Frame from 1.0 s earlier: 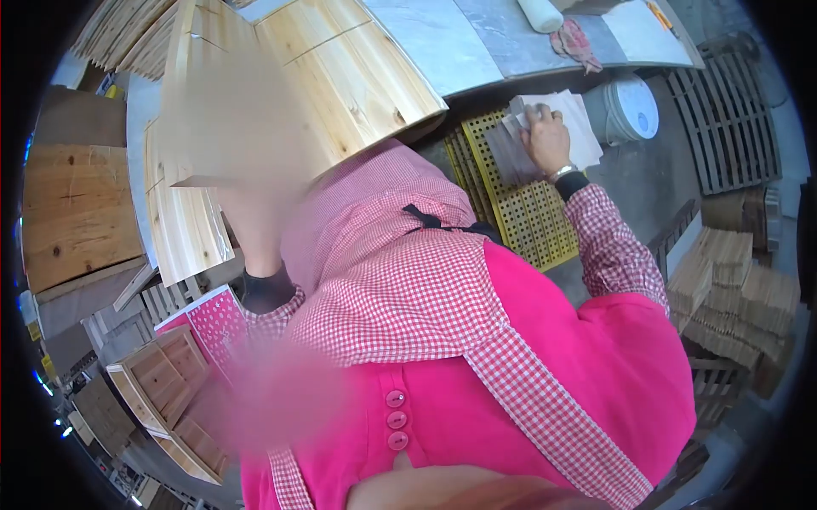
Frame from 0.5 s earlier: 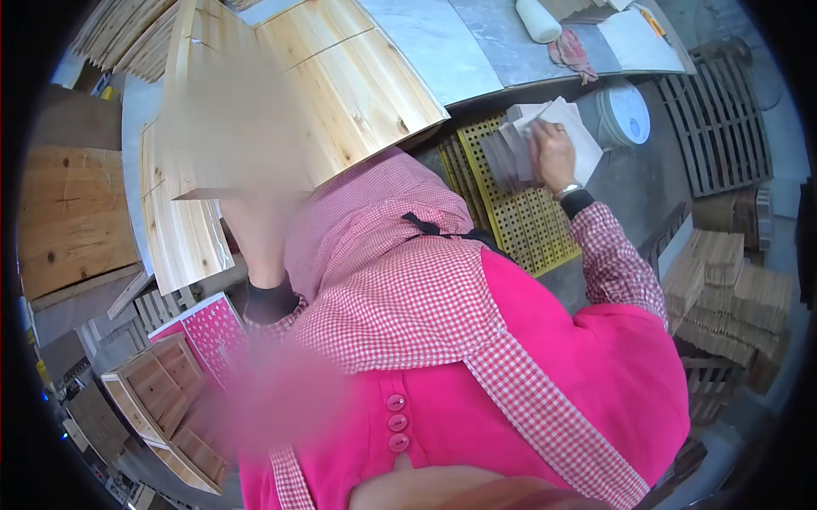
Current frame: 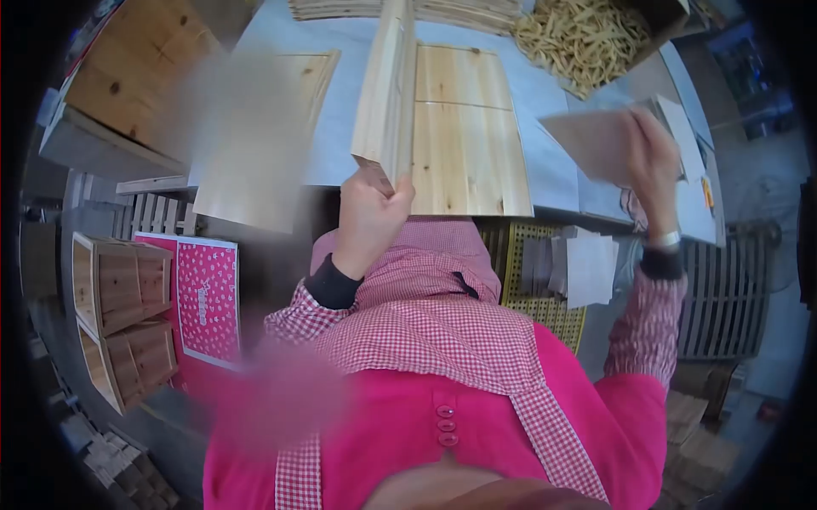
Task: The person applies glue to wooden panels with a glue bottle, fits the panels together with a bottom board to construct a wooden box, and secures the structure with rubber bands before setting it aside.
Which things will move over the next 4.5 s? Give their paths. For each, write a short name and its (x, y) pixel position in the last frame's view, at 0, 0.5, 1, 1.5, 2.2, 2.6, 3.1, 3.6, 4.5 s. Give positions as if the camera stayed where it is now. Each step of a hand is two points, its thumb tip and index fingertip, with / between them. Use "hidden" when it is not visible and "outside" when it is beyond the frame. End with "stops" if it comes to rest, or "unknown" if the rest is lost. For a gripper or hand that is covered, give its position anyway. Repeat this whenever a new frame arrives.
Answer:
grooved wooden side panel: (387, 96) (382, 84) (385, 88) (385, 89) (397, 87) (399, 85) (401, 80) (405, 88) (402, 88)
thin pale square bottom board: (594, 144) (476, 36) (475, 11) (471, 15) (470, 17) (471, 18) (466, 12) (520, 20) (495, 18)
left hand: (404, 179)/(387, 205) (400, 181)/(386, 205) (406, 178)/(400, 172) (405, 181)/(399, 174) (414, 185)/(405, 179) (418, 185)/(404, 167) (417, 188)/(400, 164) (415, 193)/(403, 169) (487, 282)/(487, 255)
right hand: (629, 122)/(627, 111) (489, 22)/(492, 7) (508, 7)/outside (498, 2)/outside (476, 15)/outside (475, 15)/outside (472, 6)/outside (542, 26)/(551, 17) (671, 116)/(672, 110)

